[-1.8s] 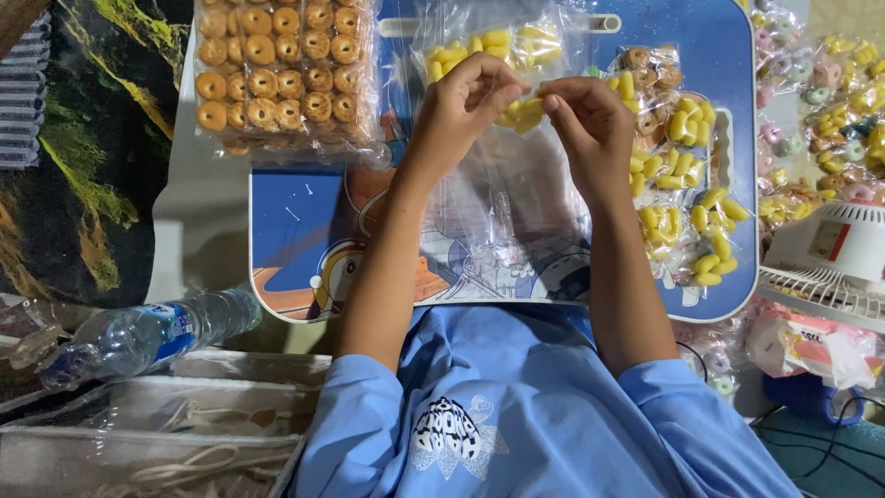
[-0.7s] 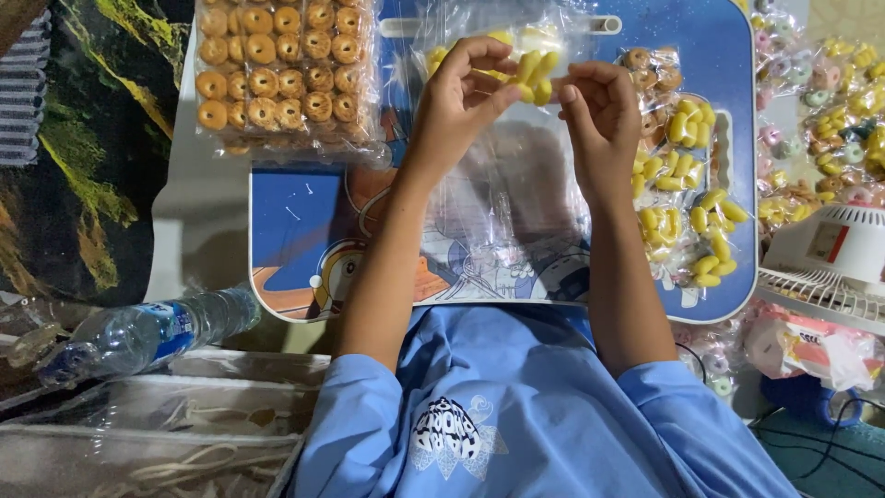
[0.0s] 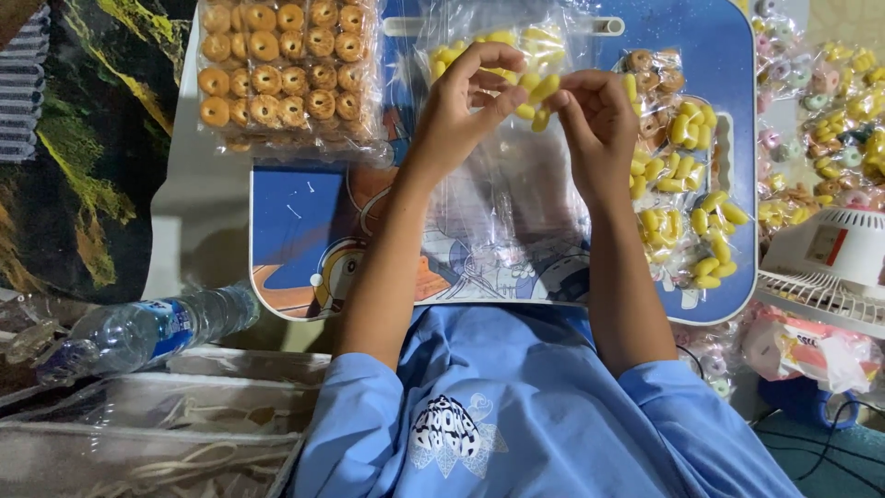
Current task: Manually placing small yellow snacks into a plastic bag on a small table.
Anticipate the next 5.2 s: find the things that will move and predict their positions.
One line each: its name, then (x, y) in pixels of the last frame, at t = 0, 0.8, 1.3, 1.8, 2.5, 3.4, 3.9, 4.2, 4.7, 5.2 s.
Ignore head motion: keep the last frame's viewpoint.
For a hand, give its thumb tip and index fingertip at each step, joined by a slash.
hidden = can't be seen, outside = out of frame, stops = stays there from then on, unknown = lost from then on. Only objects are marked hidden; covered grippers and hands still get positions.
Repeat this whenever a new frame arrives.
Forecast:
small packet of yellow snacks: (536, 100) (536, 107) (538, 77) (535, 74) (531, 73) (534, 73) (538, 72) (539, 75) (537, 79) (537, 94)
left hand: (524, 94)/(523, 66) (526, 96)/(524, 76) (515, 84)/(509, 63) (510, 77)/(510, 73) (505, 76)/(503, 78) (515, 86)/(506, 74) (527, 100)/(520, 74) (523, 97)/(519, 76) (522, 95)/(519, 77) (527, 102)/(524, 79)
right hand: (557, 92)/(561, 86) (583, 84)/(578, 86) (556, 94)/(564, 81) (552, 95)/(553, 80) (550, 95)/(555, 78) (569, 88)/(573, 68) (565, 91)/(569, 70) (562, 91)/(570, 69) (557, 95)/(558, 78) (555, 95)/(556, 87)

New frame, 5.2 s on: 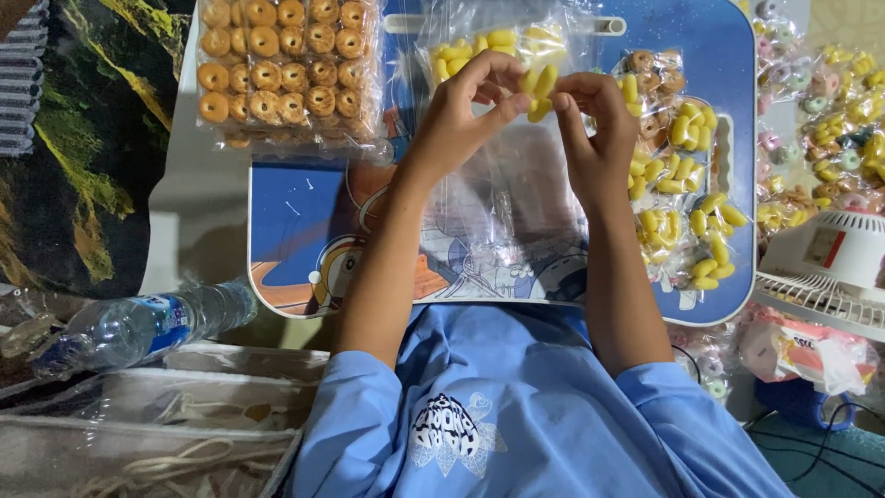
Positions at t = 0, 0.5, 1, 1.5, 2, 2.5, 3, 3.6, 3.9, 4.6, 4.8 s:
small packet of yellow snacks: (539, 93) (542, 99) (536, 102) (531, 104) (537, 102) (535, 95) (552, 73) (713, 92) (580, 253) (524, 143) (525, 105)
large clear plastic bag: (506, 160) (506, 160) (506, 160) (506, 160) (506, 160) (506, 160) (506, 160) (506, 160) (507, 140) stops
left hand: (530, 101)/(527, 77) (533, 106)/(528, 89) (529, 104)/(528, 85) (529, 101)/(526, 83) (534, 110)/(528, 79) (532, 108)/(523, 68) (526, 93)/(517, 46) (494, 228)/(525, 206) (510, 203)/(513, 201) (526, 204)/(520, 201) (524, 203)/(520, 202)
right hand: (557, 93)/(559, 86) (560, 93)/(561, 90) (556, 95)/(555, 79) (557, 94)/(557, 77) (560, 93)/(558, 87) (565, 90)/(561, 86) (570, 94)/(575, 67) (739, 126)/(728, 81) (612, 246)/(588, 228) (530, 168)/(532, 139) (532, 125)/(541, 100)

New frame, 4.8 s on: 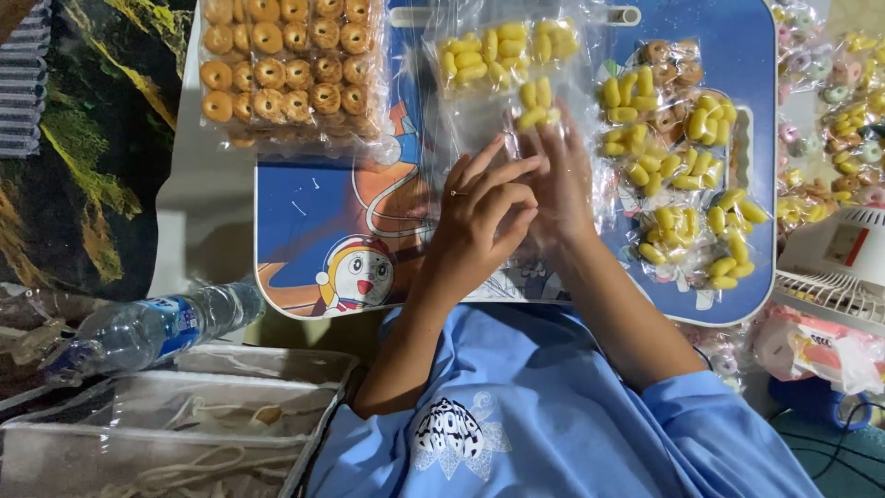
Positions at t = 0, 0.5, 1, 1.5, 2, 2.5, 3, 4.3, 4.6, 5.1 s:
small packet of yellow snacks: (536, 105) (552, 61) (555, 50) (558, 53) (558, 53) (564, 48) (562, 49) (558, 41) (556, 38) (548, 41)
left hand: (537, 209)/(532, 208) (534, 211)/(528, 210) (535, 212)/(531, 212) (540, 215)/(540, 212) (520, 234)/(506, 174) (486, 234)/(495, 184) (498, 230)/(498, 183) (483, 229)/(496, 180) (481, 236)/(498, 181) (487, 229)/(492, 179)
right hand: (543, 126)/(553, 100) (544, 85)/(546, 71) (547, 93)/(578, 75) (516, 169)/(538, 108) (487, 168)/(525, 98) (487, 146)/(538, 77) (477, 159)/(523, 89) (471, 118)/(500, 56) (474, 101)/(496, 42) (486, 141)/(479, 90)

